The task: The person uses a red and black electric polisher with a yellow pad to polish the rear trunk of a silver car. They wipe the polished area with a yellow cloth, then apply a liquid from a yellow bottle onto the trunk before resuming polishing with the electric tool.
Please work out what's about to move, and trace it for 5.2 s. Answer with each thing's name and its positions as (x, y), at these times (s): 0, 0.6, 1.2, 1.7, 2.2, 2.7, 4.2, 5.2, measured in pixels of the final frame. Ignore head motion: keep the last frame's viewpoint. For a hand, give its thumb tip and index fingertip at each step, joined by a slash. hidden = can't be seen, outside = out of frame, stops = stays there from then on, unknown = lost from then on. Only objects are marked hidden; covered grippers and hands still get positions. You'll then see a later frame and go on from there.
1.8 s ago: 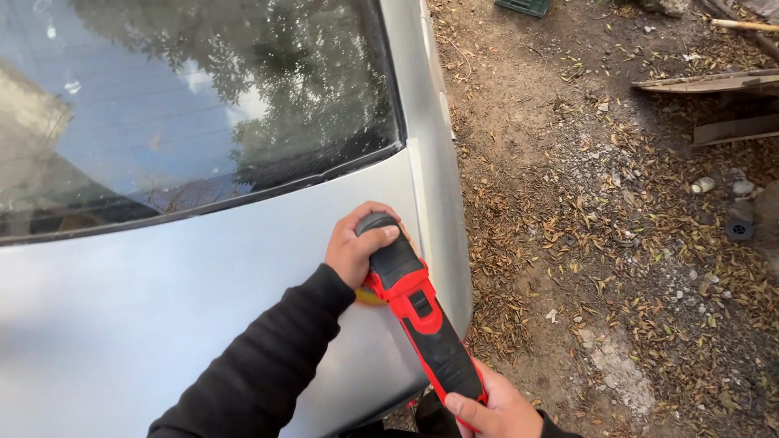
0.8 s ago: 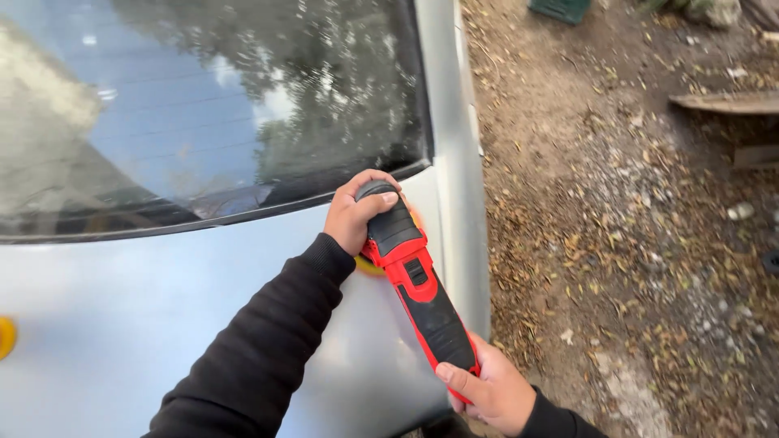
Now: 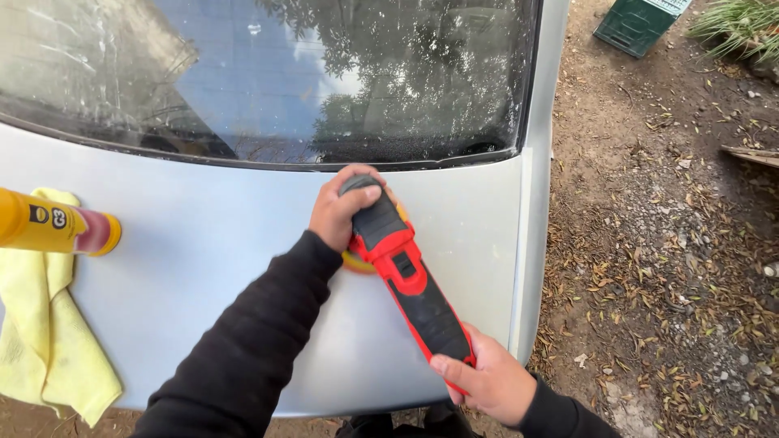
red and black electric polisher: (405, 270) (431, 361) (458, 241) (460, 332) (489, 292) (509, 224) (487, 240) (432, 226)
left hand: (372, 194)/(380, 183) (384, 292)/(389, 274) (416, 173)/(419, 166) (416, 266)/(419, 253) (450, 229)/(451, 221) (483, 154)/(482, 151) (454, 172)/(455, 168) (402, 151)/(405, 148)
right hand: (435, 362)/(430, 341) outside/(464, 389) (499, 318)/(489, 304) (514, 414)/(493, 376) (535, 374)/(513, 343) (541, 296)/(530, 291) (524, 319)/(514, 313) (458, 308)/(457, 307)

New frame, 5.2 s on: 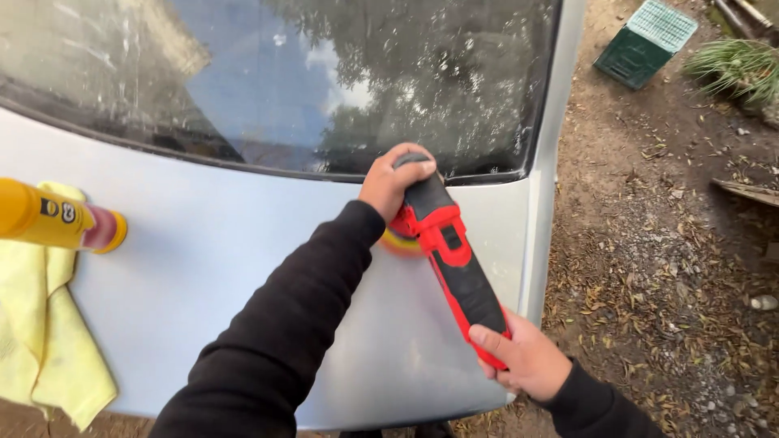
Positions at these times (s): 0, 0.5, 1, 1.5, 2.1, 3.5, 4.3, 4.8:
red and black electric polisher: (452, 246) (433, 351) (417, 276) (488, 264) (510, 304) (527, 336) (399, 292) (505, 284)
left hand: (426, 169)/(428, 166) (393, 275)/(397, 260) (395, 197)/(403, 188) (480, 184)/(486, 178) (530, 228)/(532, 224) (528, 252)/(530, 247) (382, 209)/(395, 200) (503, 203)/(509, 199)
right hand: (474, 331)/(471, 328) (474, 437)/(461, 389) (435, 372)/(432, 358) (494, 352)/(484, 342) (478, 409)/(478, 376) outside/(515, 402) (428, 408)/(416, 363) (509, 400)/(500, 349)

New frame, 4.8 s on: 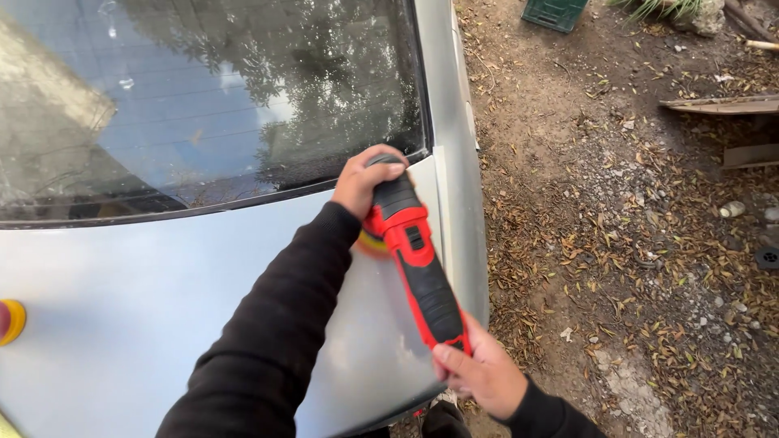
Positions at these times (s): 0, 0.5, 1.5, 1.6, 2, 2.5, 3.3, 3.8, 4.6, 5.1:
red and black electric polisher: (415, 246) (416, 267) (400, 330) (418, 330) (419, 352) (347, 370) (455, 292) (359, 241) (409, 261) (401, 304)
left hand: (394, 169)/(402, 165) (410, 190)/(416, 185) (368, 257)/(377, 246) (391, 257)/(397, 249) (396, 274)/(404, 265) (310, 290)/(324, 278) (440, 211)/(442, 208) (343, 160)/(352, 157) (384, 184)/(392, 177) (395, 222)/(403, 218)
right hand: (438, 353)/(429, 309) (418, 384)/(417, 334) outside/(424, 391) outside/(435, 395) outside/(431, 414) outside/(380, 420) (463, 397)/(464, 356) (371, 347)/(374, 317) (429, 367)/(428, 328) (398, 419)/(406, 360)

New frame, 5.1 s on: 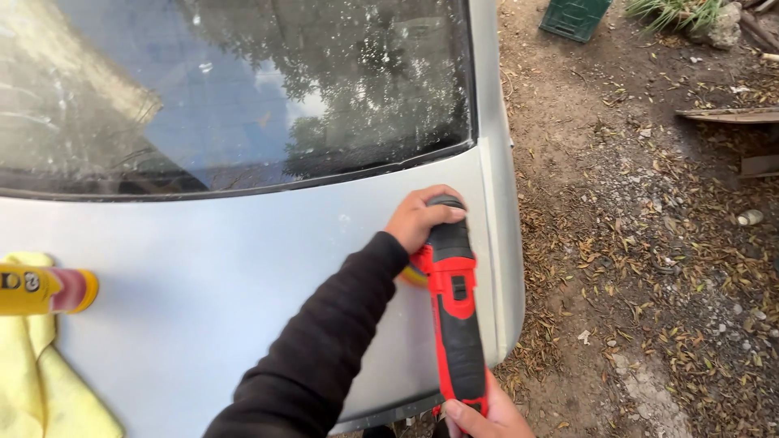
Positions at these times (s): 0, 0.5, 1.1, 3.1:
red and black electric polisher: (455, 294) (359, 324) (481, 331) outside
left hand: (455, 215)/(461, 212) (319, 252)/(333, 242) (450, 258)/(453, 249) outside
right hand: (452, 406)/(453, 351) (409, 433)/(400, 373) (522, 437)/(518, 376) outside

